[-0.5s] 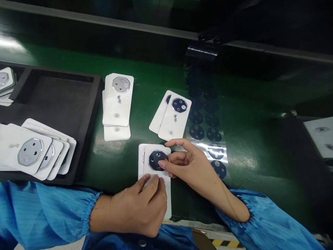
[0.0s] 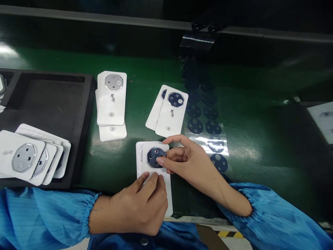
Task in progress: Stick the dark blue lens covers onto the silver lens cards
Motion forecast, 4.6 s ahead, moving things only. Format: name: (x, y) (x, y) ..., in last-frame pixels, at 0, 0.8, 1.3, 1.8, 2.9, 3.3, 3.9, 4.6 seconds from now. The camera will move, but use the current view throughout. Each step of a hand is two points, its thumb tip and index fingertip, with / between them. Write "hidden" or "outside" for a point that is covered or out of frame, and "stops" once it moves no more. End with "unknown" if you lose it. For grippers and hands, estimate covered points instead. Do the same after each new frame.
left hand: (164, 203)/(163, 189) (164, 202)/(161, 189) (166, 203)/(163, 188) (165, 202)/(162, 190) (165, 202)/(162, 189) (165, 202)/(162, 189) (161, 199)/(164, 189) (156, 195)/(165, 187)
right hand: (157, 161)/(163, 146) (156, 158)/(163, 151) (157, 159)/(163, 152) (157, 158)/(163, 152) (158, 159)/(162, 153) (158, 159)/(163, 153) (156, 157)/(162, 159) (165, 156)/(169, 150)

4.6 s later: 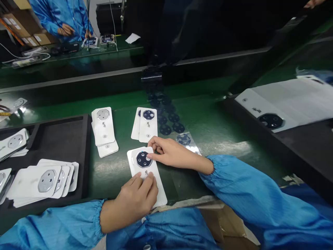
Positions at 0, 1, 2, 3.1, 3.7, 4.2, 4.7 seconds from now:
white phone back card: (148, 174) (152, 129) stops
white phone back card: hidden (143, 175) (144, 176) (143, 175) (148, 178) stops
dark blue lens cover: (144, 159) (151, 120) stops
dark blue lens cover: hidden hidden hidden (142, 152) (138, 159) stops
clear film strip of lens covers: (170, 123) (174, 119) stops
left hand: (151, 191)/(156, 181) (155, 200)/(169, 180) (158, 203)/(170, 182) (163, 208)/(164, 188) (164, 212)/(159, 182) stops
right hand: (149, 156)/(150, 152) (172, 125)/(164, 119) (169, 123)/(169, 124) (144, 155)/(148, 151) (139, 156)/(143, 156) stops

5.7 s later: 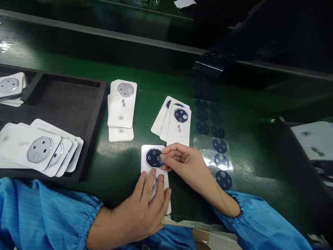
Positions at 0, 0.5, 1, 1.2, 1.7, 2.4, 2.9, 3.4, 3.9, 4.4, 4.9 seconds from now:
white phone back card: (156, 178) (155, 178) (155, 177) (154, 176) (153, 175) (187, 135) (175, 125) stops
white phone back card: hidden hidden hidden hidden hidden (153, 175) (153, 182) (152, 177) (153, 181) stops
dark blue lens cover: (155, 158) (154, 158) (156, 158) (155, 158) (154, 156) (197, 117) (177, 112) stops
clear film strip of lens covers: (210, 124) (210, 124) (210, 124) (210, 124) (210, 124) (210, 124) (210, 124) (209, 130) (213, 132) (212, 132) (215, 133)
left hand: (167, 223)/(170, 190) (166, 223)/(170, 189) (165, 225)/(170, 190) (165, 224)/(170, 191) (164, 223)/(170, 190) (164, 223)/(180, 197) (165, 224)/(173, 193) stops
right hand: (159, 157)/(162, 156) (160, 156)/(161, 156) (153, 153)/(167, 160) (155, 152)/(165, 158) (163, 153)/(167, 151) (202, 125)/(202, 112) (231, 119)/(229, 106) (211, 145)/(213, 126) (214, 140)/(218, 133) (215, 140)/(223, 140) (228, 139)/(226, 153)

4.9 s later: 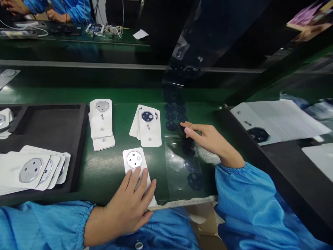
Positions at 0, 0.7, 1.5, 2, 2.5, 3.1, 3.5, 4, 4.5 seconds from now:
dark blue lens cover: (185, 129) (179, 125) (134, 158) stops
right hand: (182, 129)/(188, 140) (185, 128)/(183, 122) (133, 157)/(138, 150) (133, 158)/(139, 155) (134, 158)/(138, 155) stops

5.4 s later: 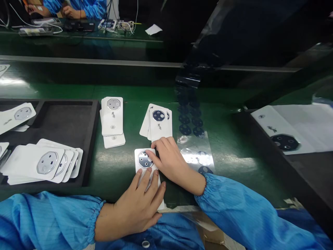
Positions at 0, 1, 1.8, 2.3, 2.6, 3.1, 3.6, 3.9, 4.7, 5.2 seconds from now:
white phone back card: (149, 178) (161, 131) stops
white phone back card: (113, 115) (113, 115) (113, 115) (111, 117) (126, 142) (149, 178) (147, 174) (144, 174) stops
dark blue lens cover: (146, 160) (161, 119) stops
dark blue lens cover: hidden hidden hidden hidden (202, 155) (221, 134) (138, 155) (137, 156) (138, 161) (139, 161)
clear film strip of lens covers: (191, 125) (191, 125) (193, 138) (191, 135) (189, 131) (187, 126) stops
left hand: (163, 215)/(164, 184) (162, 214)/(168, 186) (157, 218)/(175, 194) (132, 138)/(121, 122) (140, 162)/(134, 146) (166, 216)/(163, 185) (151, 210)/(160, 186) (153, 202)/(161, 187) (151, 200)/(156, 186) (149, 199)/(156, 187)
right hand: (148, 150)/(152, 151) (161, 122)/(169, 103) (204, 157)/(201, 143) (205, 157)/(205, 157) (201, 157)/(198, 157) (231, 136)/(208, 131) (137, 163)/(143, 152) (138, 156)/(144, 152) (137, 155)/(141, 157) (139, 157)/(142, 158)

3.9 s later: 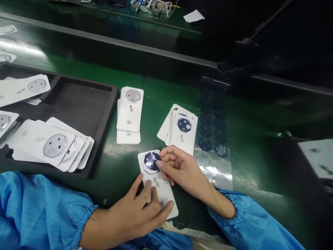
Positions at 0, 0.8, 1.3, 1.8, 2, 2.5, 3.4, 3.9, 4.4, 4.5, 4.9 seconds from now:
left hand: (158, 214)/(172, 201) (156, 211)/(165, 198) stops

